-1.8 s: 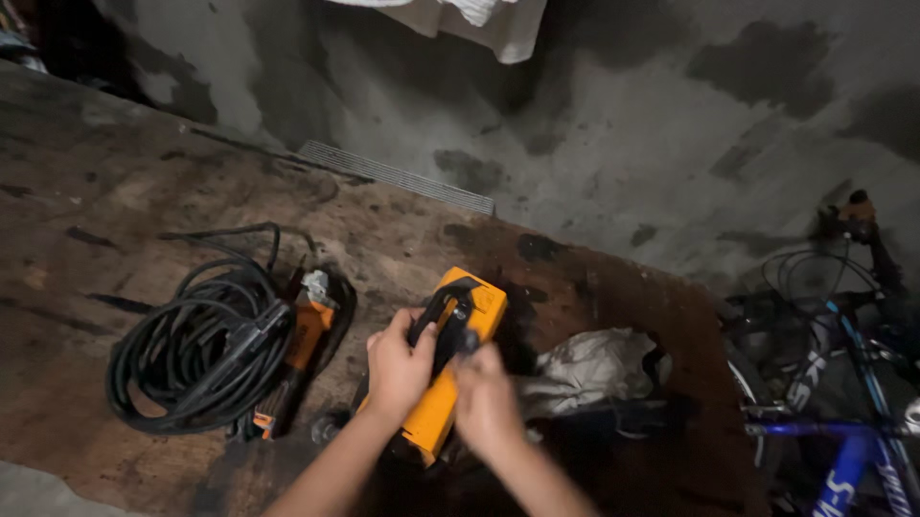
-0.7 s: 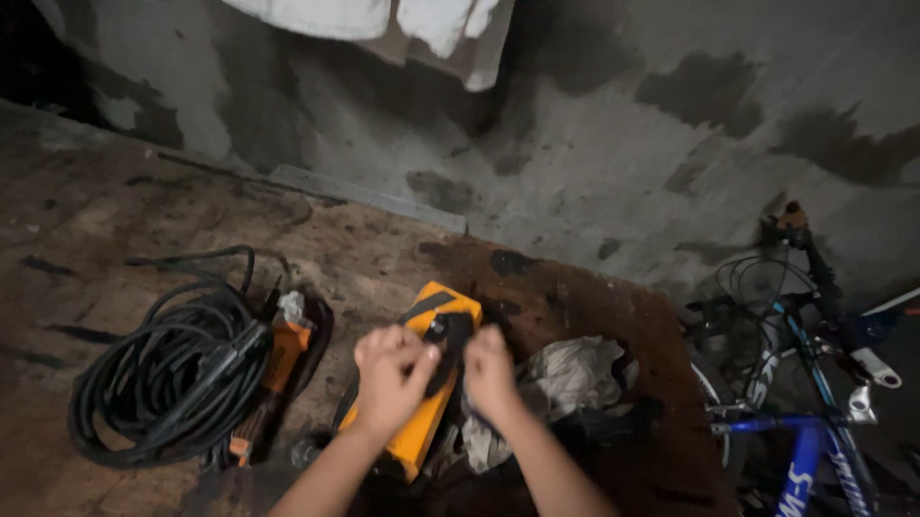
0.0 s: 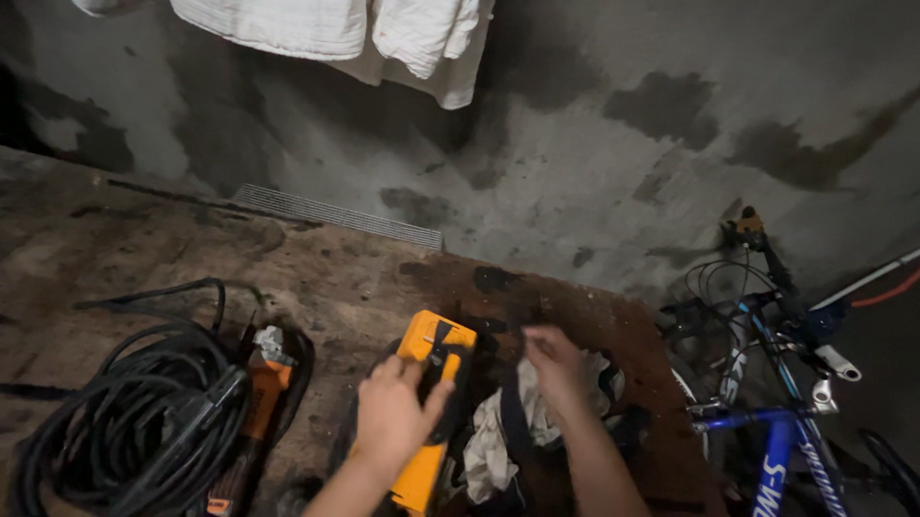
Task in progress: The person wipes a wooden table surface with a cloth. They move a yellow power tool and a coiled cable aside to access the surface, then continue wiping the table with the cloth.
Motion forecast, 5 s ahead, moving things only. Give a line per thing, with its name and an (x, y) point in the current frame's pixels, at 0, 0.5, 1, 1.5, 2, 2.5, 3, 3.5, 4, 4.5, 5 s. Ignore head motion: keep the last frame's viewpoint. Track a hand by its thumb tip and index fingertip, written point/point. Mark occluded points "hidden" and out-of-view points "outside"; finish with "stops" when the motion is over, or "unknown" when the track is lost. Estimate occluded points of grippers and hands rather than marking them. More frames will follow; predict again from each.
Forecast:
grey and navy cloth rag: (520, 416) (515, 410) (499, 405) (498, 408) (502, 413) (500, 408) (496, 414) (494, 412) (497, 414) (497, 412) (496, 407)
left hand: (444, 383)/(422, 367) (464, 412)/(429, 358) (461, 410)/(423, 358) (455, 396)/(426, 356) (450, 392)/(427, 363) (451, 383)/(430, 367) (448, 377)/(425, 365) stops
right hand: (526, 341)/(521, 331) (437, 334)/(431, 328) (435, 321)/(432, 313) (417, 345)/(411, 341) (429, 327)/(426, 320) (430, 325)/(426, 319) (428, 315)/(425, 313) (426, 316)/(421, 315) (427, 308)/(422, 309) (428, 312)/(424, 311) (422, 315)/(418, 316)

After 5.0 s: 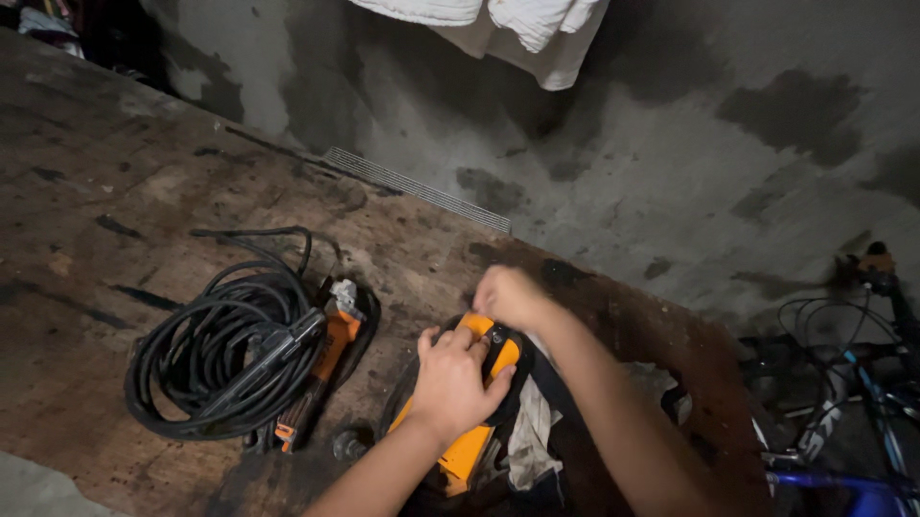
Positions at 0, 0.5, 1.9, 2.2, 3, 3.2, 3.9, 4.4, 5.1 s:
grey and navy cloth rag: (549, 414) (548, 408) (554, 411) (555, 416) (555, 414) (551, 409) (554, 415) (599, 435) (747, 421)
yellow welding machine with black handle: (460, 396) (465, 396) (465, 388) (466, 393) (467, 392) (464, 381) (464, 383) (477, 389) (522, 344)
left hand: (509, 372)/(485, 353) (511, 368)/(486, 353) (512, 375)/(487, 356) (513, 377)/(488, 359) (513, 368)/(488, 352) (511, 368)/(486, 350) (508, 367)/(485, 345) (511, 377)/(488, 358) (662, 509)/(638, 405)
right hand: (486, 307)/(482, 307) (482, 307)/(486, 304) (495, 313)/(497, 306) (495, 313)/(496, 306) (493, 310)/(494, 300) (497, 301)/(496, 294) (528, 290)/(535, 291) (546, 366)/(546, 353) (892, 371)/(866, 338)

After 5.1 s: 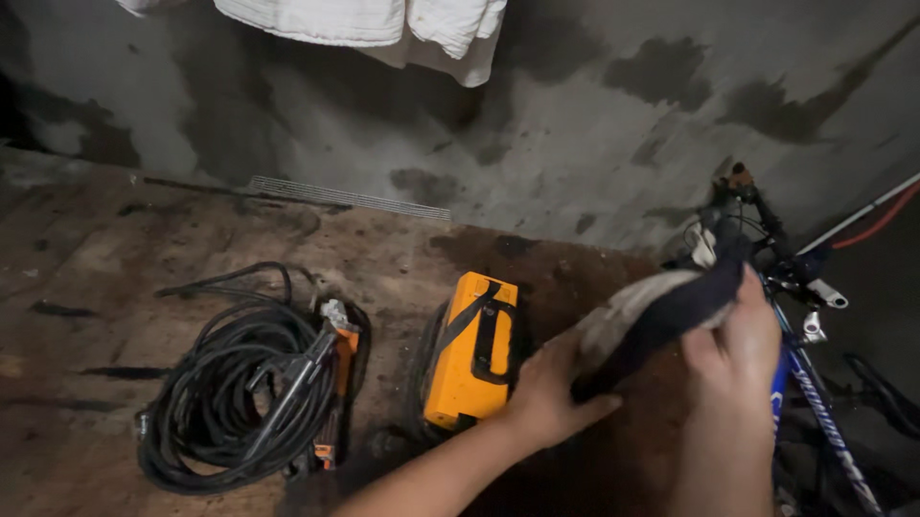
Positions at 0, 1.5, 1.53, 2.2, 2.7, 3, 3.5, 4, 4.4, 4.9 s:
grey and navy cloth rag: (654, 319) (461, 397) (458, 396) (462, 396) (453, 389) (438, 403) (453, 404) (449, 414) (617, 408) (597, 439)
left hand: (611, 400)/(579, 331) (448, 323)/(441, 317) (448, 325)/(442, 319) (457, 319)/(450, 317) (442, 320)/(434, 321) (417, 357)/(410, 349) (421, 351)/(413, 323) (427, 380)/(417, 347) (587, 375)/(572, 332) (530, 357)/(535, 336)
right hand: (735, 257)/(716, 239) (491, 335)/(509, 329) (492, 335)/(509, 329) (491, 334)/(510, 333) (486, 333)/(501, 333) (473, 339)/(494, 334) (521, 363)/(524, 358) (480, 401)/(491, 382) (708, 397)/(687, 378) (560, 420)/(579, 398)

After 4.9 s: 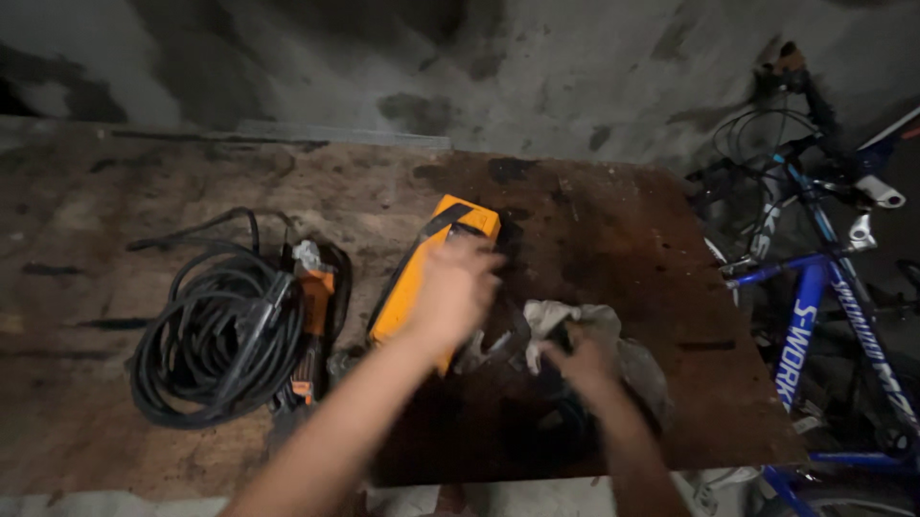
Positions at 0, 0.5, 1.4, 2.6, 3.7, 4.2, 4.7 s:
grey and navy cloth rag: (586, 366) (590, 346) (573, 370) (536, 366) (527, 364) (523, 359) (519, 361)
left hand: (491, 282)/(498, 259) (446, 276)/(449, 254) (451, 282)/(455, 265) (453, 300)/(439, 276) (411, 262)/(412, 260) stops
right hand: (547, 349)/(571, 326) (528, 310)/(530, 298) (483, 323)/(470, 309) (487, 290)/(487, 272) (453, 288)/(439, 276) (446, 312)/(429, 301) (437, 334)/(418, 326)

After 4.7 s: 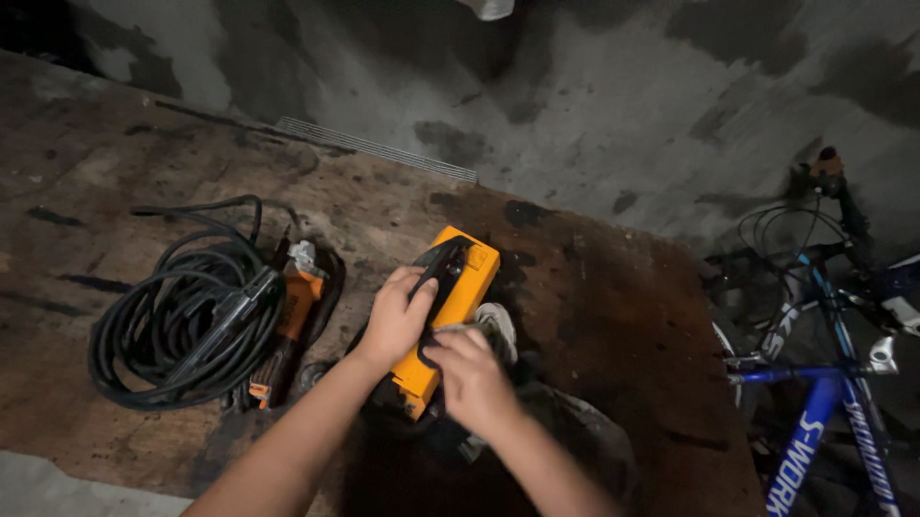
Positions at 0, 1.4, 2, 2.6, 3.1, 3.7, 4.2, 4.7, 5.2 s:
grey and navy cloth rag: (529, 409) (525, 409) (495, 408) (490, 414) (493, 421) (527, 431) (537, 416) (471, 331) (442, 317)
left hand: (431, 281)/(430, 279) (433, 282)/(433, 282) (433, 282)/(433, 284) (436, 282)/(436, 286) (434, 285)/(434, 289) (457, 295)/(449, 285) (456, 331)/(450, 300) (378, 403)/(370, 364) (341, 308)/(344, 303)
right hand: (449, 365)/(431, 353) (435, 358)/(433, 347) (449, 339)/(452, 321) (444, 335)/(459, 325) (441, 334)/(457, 328) (434, 411)/(447, 392) (627, 372)/(623, 369) (579, 225)/(597, 230) (543, 245)/(574, 258)

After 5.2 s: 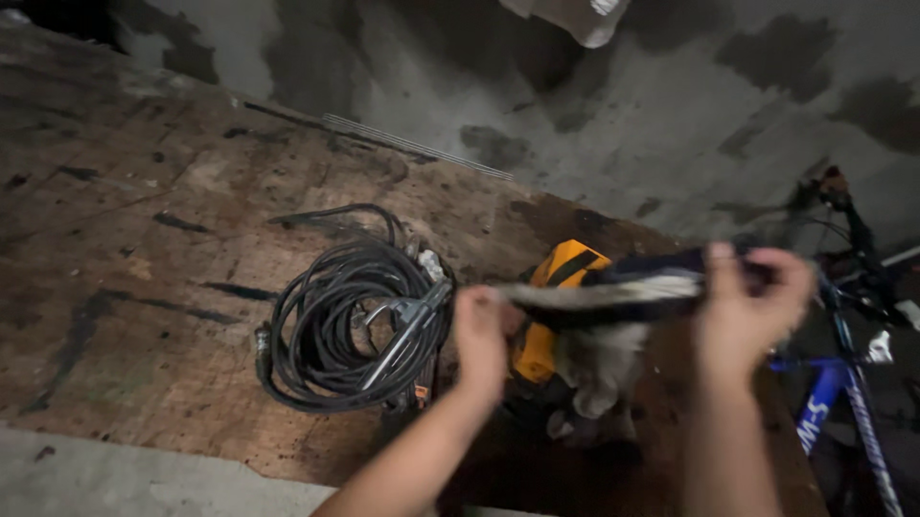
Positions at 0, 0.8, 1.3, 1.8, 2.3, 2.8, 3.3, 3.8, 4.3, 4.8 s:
grey and navy cloth rag: (611, 309) (566, 320) (578, 334) (706, 423) (723, 432) (719, 426) (786, 447) (717, 360) (689, 304) (669, 251)
left hand: (498, 302)/(497, 297) (514, 339)/(508, 315) (512, 342)/(509, 333) (692, 423)/(694, 400) (673, 449)/(659, 431) (700, 413)/(697, 384) (708, 418)/(687, 381) (687, 395)/(671, 356) (689, 321)/(677, 299) (677, 303)/(656, 273)
right hand: (718, 250)/(751, 261) (551, 295)/(569, 271) (561, 308)/(577, 294) (773, 401)/(738, 419) (696, 411)/(736, 386) (753, 433)/(756, 414) (761, 449)/(804, 438) (689, 389)/(714, 352) (672, 316)/(682, 290) (663, 246)/(669, 230)

